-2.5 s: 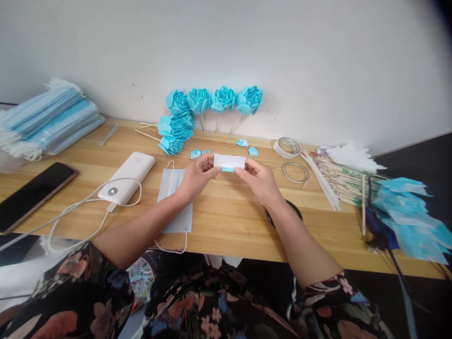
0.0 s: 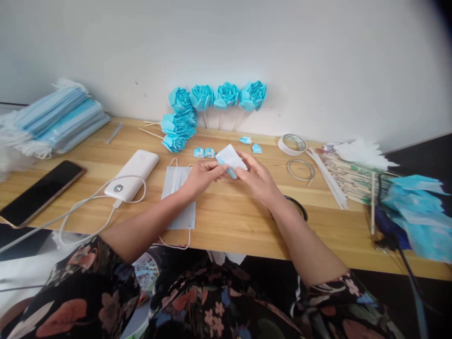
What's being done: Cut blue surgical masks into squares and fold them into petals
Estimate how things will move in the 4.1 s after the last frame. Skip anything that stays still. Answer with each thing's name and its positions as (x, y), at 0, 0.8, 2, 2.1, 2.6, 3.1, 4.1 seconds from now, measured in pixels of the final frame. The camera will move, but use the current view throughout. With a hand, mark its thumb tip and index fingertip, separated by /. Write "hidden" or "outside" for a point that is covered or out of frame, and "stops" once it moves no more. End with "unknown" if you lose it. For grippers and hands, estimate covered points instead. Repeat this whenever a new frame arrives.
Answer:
right hand: (235, 169)/(230, 151) (233, 171)/(232, 151) (232, 171)/(228, 173) (233, 170)/(230, 173) (238, 167)/(239, 170) (238, 166)/(241, 170) (234, 169)/(241, 178)

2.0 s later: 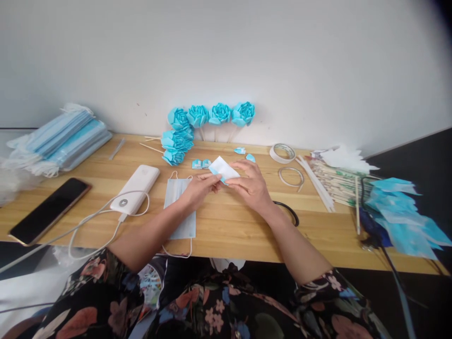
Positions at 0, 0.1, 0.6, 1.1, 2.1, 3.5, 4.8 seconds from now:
blue and white mask piece: (222, 169) (223, 170) (223, 171) (224, 171) (227, 174) (229, 183) (223, 185)
right hand: (228, 182)/(224, 184) (229, 182)/(226, 184) (233, 179)/(234, 181) (233, 178)/(236, 181) (229, 180)/(236, 188) (229, 180)/(228, 176) (233, 181)/(227, 183)

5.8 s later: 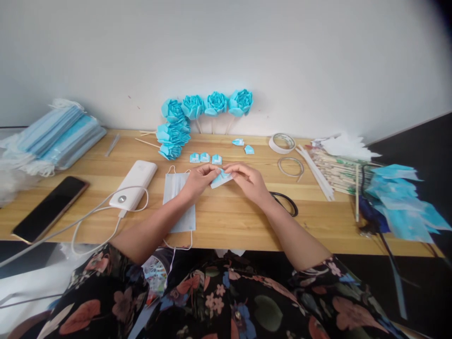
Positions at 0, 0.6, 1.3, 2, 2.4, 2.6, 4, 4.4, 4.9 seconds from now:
blue and white mask piece: (221, 177) (222, 177) (229, 171) stops
right hand: (231, 173)/(224, 174) (225, 177)/(229, 182) (231, 170)/(234, 175) (224, 178)/(229, 165) (228, 172)/(231, 163) (230, 171)/(232, 165) (229, 172)/(231, 174) (228, 173)/(227, 159) (226, 174)/(224, 169)

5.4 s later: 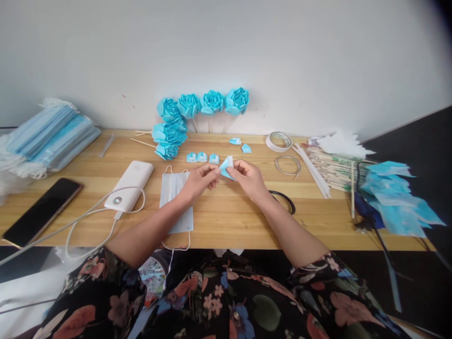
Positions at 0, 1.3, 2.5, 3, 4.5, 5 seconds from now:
blue and white mask piece: (226, 168) (225, 176) (222, 174) (216, 168) (221, 169) (219, 170)
right hand: (226, 169)/(231, 174) (232, 162)/(233, 168) (223, 173)/(232, 180) (223, 175)/(214, 171) (222, 174)/(226, 175) (221, 176)/(223, 175)

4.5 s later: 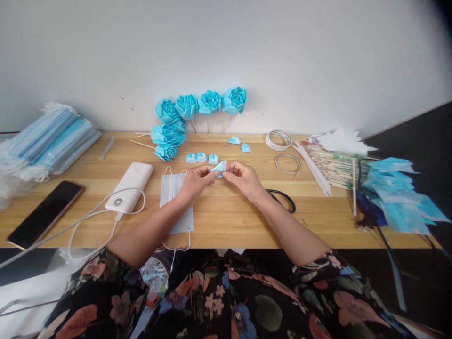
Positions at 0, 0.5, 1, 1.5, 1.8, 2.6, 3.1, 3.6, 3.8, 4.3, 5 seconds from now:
blue and white mask piece: (220, 169) (219, 170) (220, 178) (219, 177) (220, 179) (219, 178) (218, 175) (216, 170) (216, 170) (218, 174) (218, 174)
left hand: (221, 172)/(216, 178) (222, 173)/(215, 179) (225, 178)/(217, 184) (223, 175)/(217, 181) (226, 180)/(216, 186) (223, 175)/(217, 181) (223, 171)/(217, 179) stops
right hand: (222, 174)/(225, 175) (220, 176)/(223, 175) (222, 174)/(222, 175) (225, 172)/(217, 172) (222, 176)/(221, 176) (227, 172)/(214, 173) (228, 171)/(214, 170) (222, 174)/(224, 175) (223, 171)/(225, 171) (226, 171)/(223, 171) (225, 171)/(221, 172)

